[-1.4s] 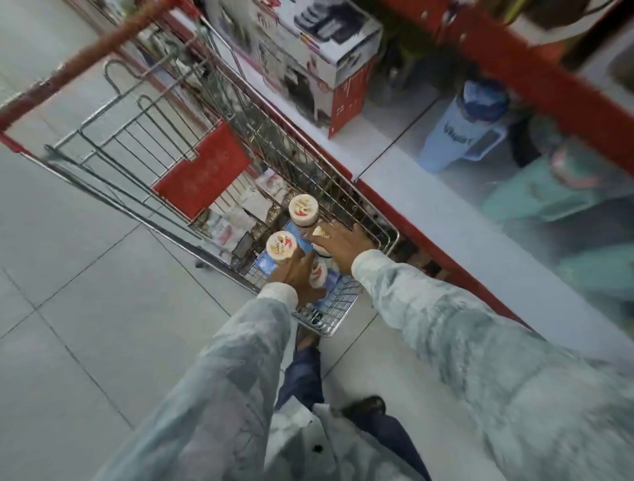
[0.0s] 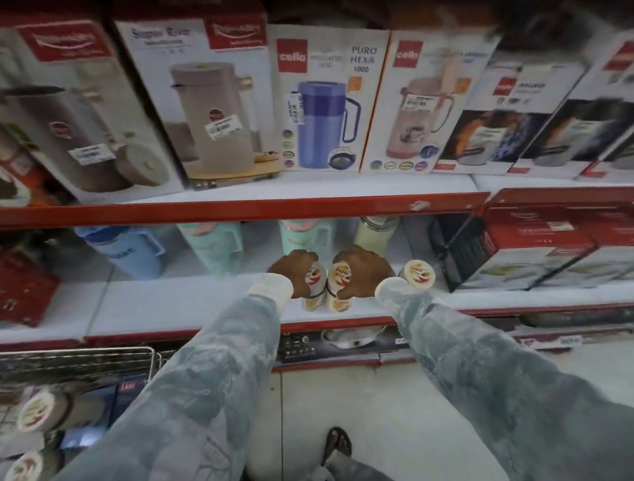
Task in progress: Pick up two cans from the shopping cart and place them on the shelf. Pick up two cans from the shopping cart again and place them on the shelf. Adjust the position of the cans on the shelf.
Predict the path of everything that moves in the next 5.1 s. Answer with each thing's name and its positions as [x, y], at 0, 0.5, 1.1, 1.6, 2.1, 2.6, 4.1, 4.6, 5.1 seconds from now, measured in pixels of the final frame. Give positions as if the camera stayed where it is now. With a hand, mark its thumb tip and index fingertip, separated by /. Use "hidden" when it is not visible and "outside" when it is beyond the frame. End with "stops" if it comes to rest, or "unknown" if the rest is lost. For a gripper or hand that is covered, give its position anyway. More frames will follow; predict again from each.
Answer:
cream can with printed lid: [340, 286] [338, 290] hidden hidden hidden hidden [322, 292] stops
cream can with printed lid: [35, 467] [35, 467] [35, 467] [61, 459] [48, 467] [112, 336] [192, 296] [192, 298] [183, 290]
cream can with printed lid: [57, 411] [57, 411] [57, 411] [59, 418] [76, 405] [145, 306] [212, 295] [213, 295] [223, 298]
left hand: [308, 295]/[314, 258] [307, 307]/[316, 262] [67, 382]/[73, 358] [43, 473]/[38, 446] outside/[31, 448] [96, 348]/[90, 312] [170, 309]/[188, 272] [169, 311]/[189, 270] [254, 284]/[257, 252]
right hand: [338, 299]/[335, 264] [338, 311]/[325, 260] [110, 351]/[78, 319] [51, 420]/[19, 420] [67, 416]/[46, 391] [143, 322]/[124, 287] [221, 309]/[208, 275] [223, 310]/[209, 270] [299, 290]/[294, 246]

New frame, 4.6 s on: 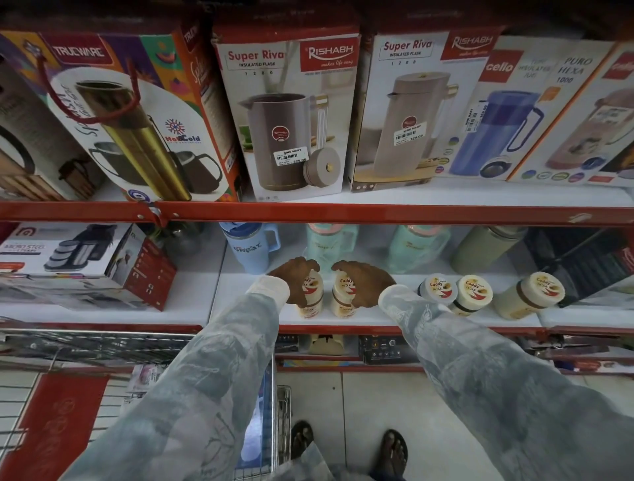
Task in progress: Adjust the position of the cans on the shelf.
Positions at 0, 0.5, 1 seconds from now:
cream can with printed lid: [470, 295] [470, 295] [489, 301]
cream can with printed lid: [344, 294] [357, 298] [357, 298]
left hand: [305, 307]/[316, 268] [394, 287]/[387, 254] [448, 309]/[446, 277]
right hand: [355, 310]/[336, 270] [435, 295]/[422, 251] [485, 312]/[467, 279]

